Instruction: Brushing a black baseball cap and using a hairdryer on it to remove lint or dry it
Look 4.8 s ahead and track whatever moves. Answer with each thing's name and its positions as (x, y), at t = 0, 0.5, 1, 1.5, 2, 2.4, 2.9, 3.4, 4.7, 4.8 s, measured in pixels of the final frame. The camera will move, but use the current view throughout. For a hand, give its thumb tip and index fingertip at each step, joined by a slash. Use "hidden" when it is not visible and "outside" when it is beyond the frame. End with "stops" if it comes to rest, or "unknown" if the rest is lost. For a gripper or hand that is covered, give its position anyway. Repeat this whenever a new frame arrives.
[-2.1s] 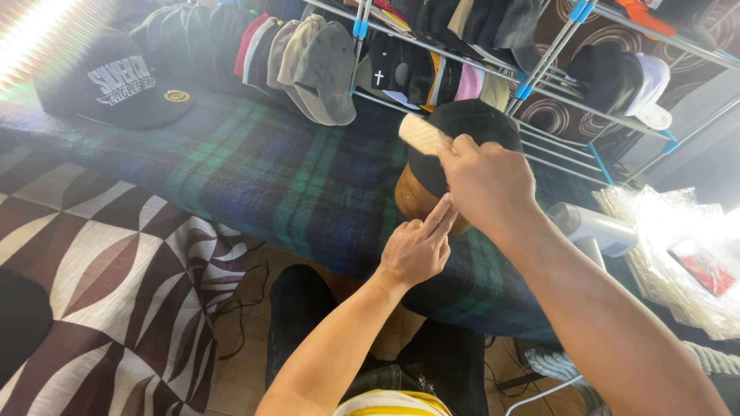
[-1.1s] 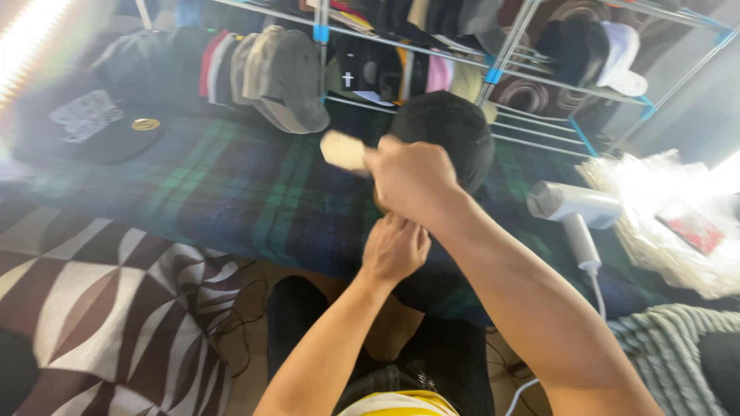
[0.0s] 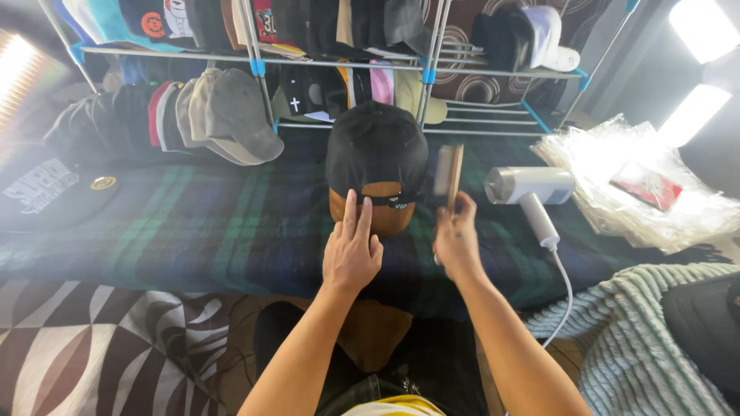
wooden bristle brush: (452, 185) (449, 169) (458, 168) (439, 190) (434, 133) (435, 177) (444, 173) (441, 186) (369, 211) (378, 209)
left hand: (374, 237)/(368, 198) (372, 237)/(368, 200) (371, 236)/(368, 199) (372, 236)/(368, 199) (371, 236)/(368, 200) (369, 236)/(367, 201) (369, 235)/(366, 200) (371, 237)/(366, 202) (338, 226)/(344, 190) (337, 227)/(343, 191)
right hand: (449, 210)/(458, 192) (456, 168)/(458, 163) (447, 202)/(456, 183) (435, 209)/(443, 194) (450, 141)/(445, 137) (448, 179)/(440, 173) (436, 212)/(448, 192) (416, 220)/(443, 196) (396, 225)/(395, 207) (405, 225)/(404, 206)

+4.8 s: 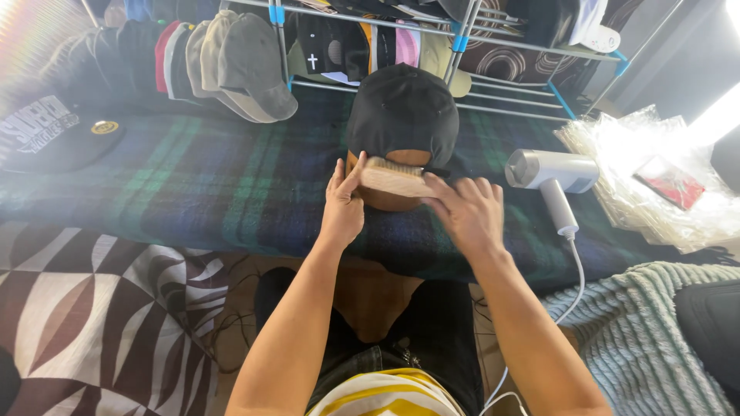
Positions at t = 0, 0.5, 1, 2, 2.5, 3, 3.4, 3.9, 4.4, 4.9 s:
wooden bristle brush: (402, 181) (389, 194) (435, 200) (483, 101) (497, 82) (498, 139) (484, 145) (477, 104) (479, 118) (468, 132)
left hand: (355, 197)/(365, 159) (354, 200)/(363, 158) (356, 205)/(365, 158) (390, 208)/(408, 171) (413, 210)/(432, 177) (411, 214)/(424, 176) (390, 206)/(400, 165) stops
right hand: (429, 200)/(431, 180) (418, 207)/(421, 188) (467, 211)/(471, 191) (494, 135)/(498, 117) (500, 106)/(505, 99) (498, 166)/(508, 149) (479, 180)/(487, 162) (487, 133)/(484, 135) (493, 129)/(492, 129) (474, 134)/(463, 144)

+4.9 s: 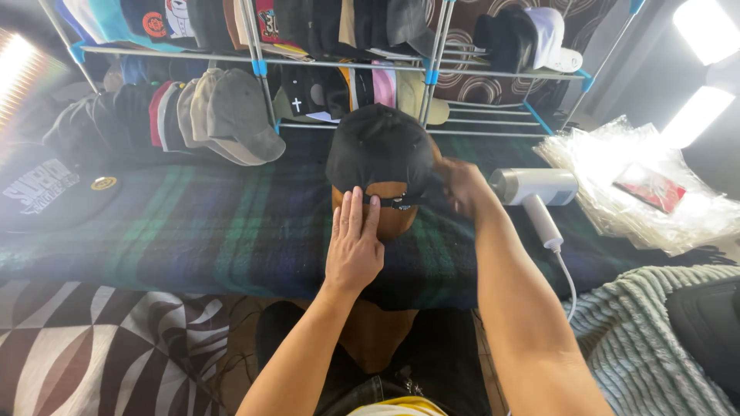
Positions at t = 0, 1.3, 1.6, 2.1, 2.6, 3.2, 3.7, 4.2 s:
wooden bristle brush: (437, 156) (436, 144) (476, 129) (334, 157) (379, 112) (326, 189) (318, 190) (304, 158)
left hand: (371, 235)/(376, 198) (372, 234)/(376, 196) (372, 232)/(375, 196) (352, 179)/(355, 179) (368, 129)/(359, 130) (337, 213)/(314, 191) (320, 197)/(307, 182) (298, 172)/(298, 174)
right hand: (443, 158)/(435, 167) (441, 147)/(436, 157) (471, 164)/(474, 157) (388, 198)/(391, 191) (405, 163)/(412, 153) (393, 135)/(393, 120) (371, 138)/(386, 117) (369, 139)/(389, 114)

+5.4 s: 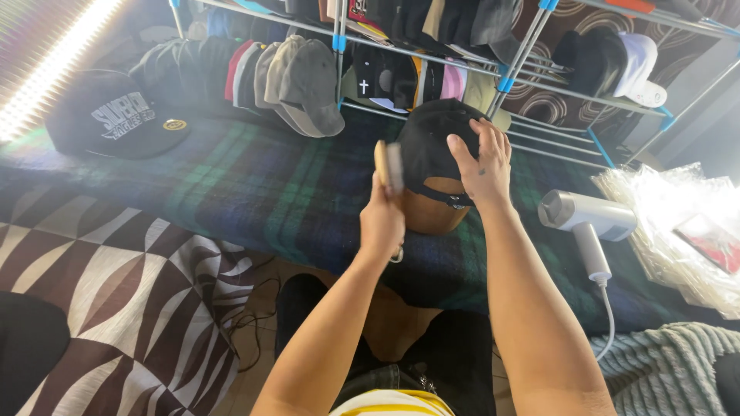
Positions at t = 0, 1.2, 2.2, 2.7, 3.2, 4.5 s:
wooden bristle brush: (386, 176) (406, 127) (373, 116) (410, 102) (410, 117) (346, 131)
left hand: (390, 190)/(378, 174) (399, 158)/(395, 133) (375, 133)/(366, 129) (395, 118)/(400, 123) (396, 132)/(399, 113) (353, 155)/(338, 138)
right hand: (449, 136)/(471, 122) (447, 139)/(470, 123) (447, 137)/(468, 121) (448, 138)/(469, 122) (453, 137)/(474, 123) (445, 166)/(487, 147)

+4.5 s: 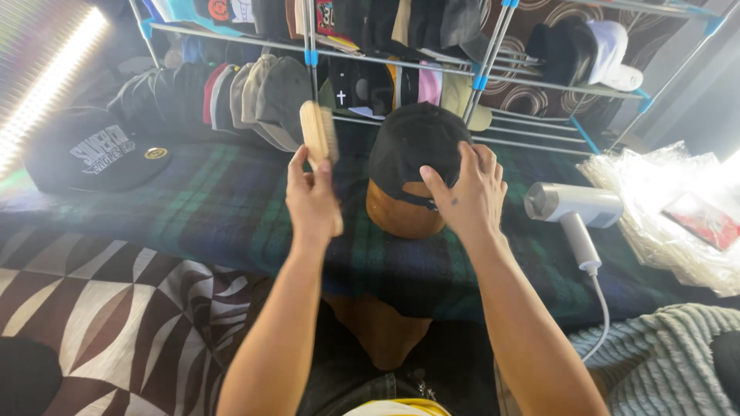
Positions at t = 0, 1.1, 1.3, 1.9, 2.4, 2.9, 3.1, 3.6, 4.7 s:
wooden bristle brush: (318, 144) (513, 130) (446, 139) (481, 212) (500, 159) (504, 162) (481, 177) (497, 194) (486, 180)
left hand: (327, 168)/(311, 152) (406, 205)/(385, 175) (404, 206)/(383, 176) (405, 208)/(385, 174) (403, 208)/(386, 176) (403, 208)/(386, 177) (403, 208)/(387, 177) (403, 206)/(387, 175) (397, 208)/(382, 179)
right hand: (416, 171)/(457, 148) (519, 156)/(526, 154) (468, 170)/(474, 163) (479, 225)/(478, 229) (517, 172)/(516, 176) (505, 176)/(490, 187) (487, 187)/(474, 199) (494, 214)/(484, 219) (502, 182)/(502, 187)

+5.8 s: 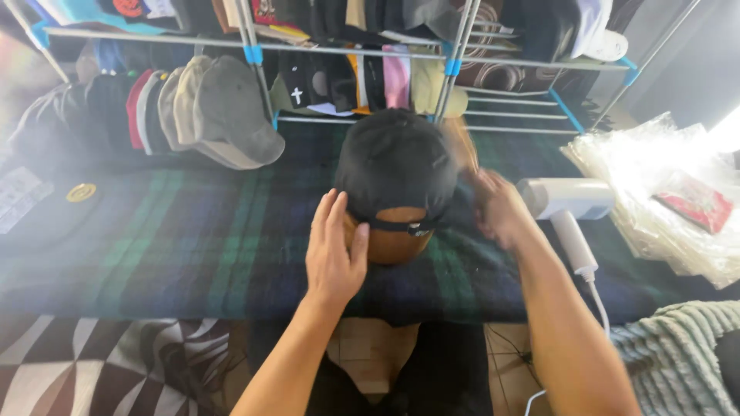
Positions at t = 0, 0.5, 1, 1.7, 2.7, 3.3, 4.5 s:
wooden bristle brush: (464, 150) (472, 147) (440, 81) (451, 195) (359, 186) (302, 199) (311, 210)
left hand: (363, 227)/(344, 196) (365, 232)/(360, 213) (361, 232)/(358, 211) (357, 236)/(357, 212) (345, 211)/(355, 199) (293, 201)/(299, 196) (321, 223)/(303, 204)
right hand: (478, 171)/(465, 180) (487, 172)/(479, 173) (467, 105)/(465, 94) (468, 212)/(451, 190) (450, 231)/(451, 213) (463, 235)/(457, 234) (393, 201)/(399, 173)

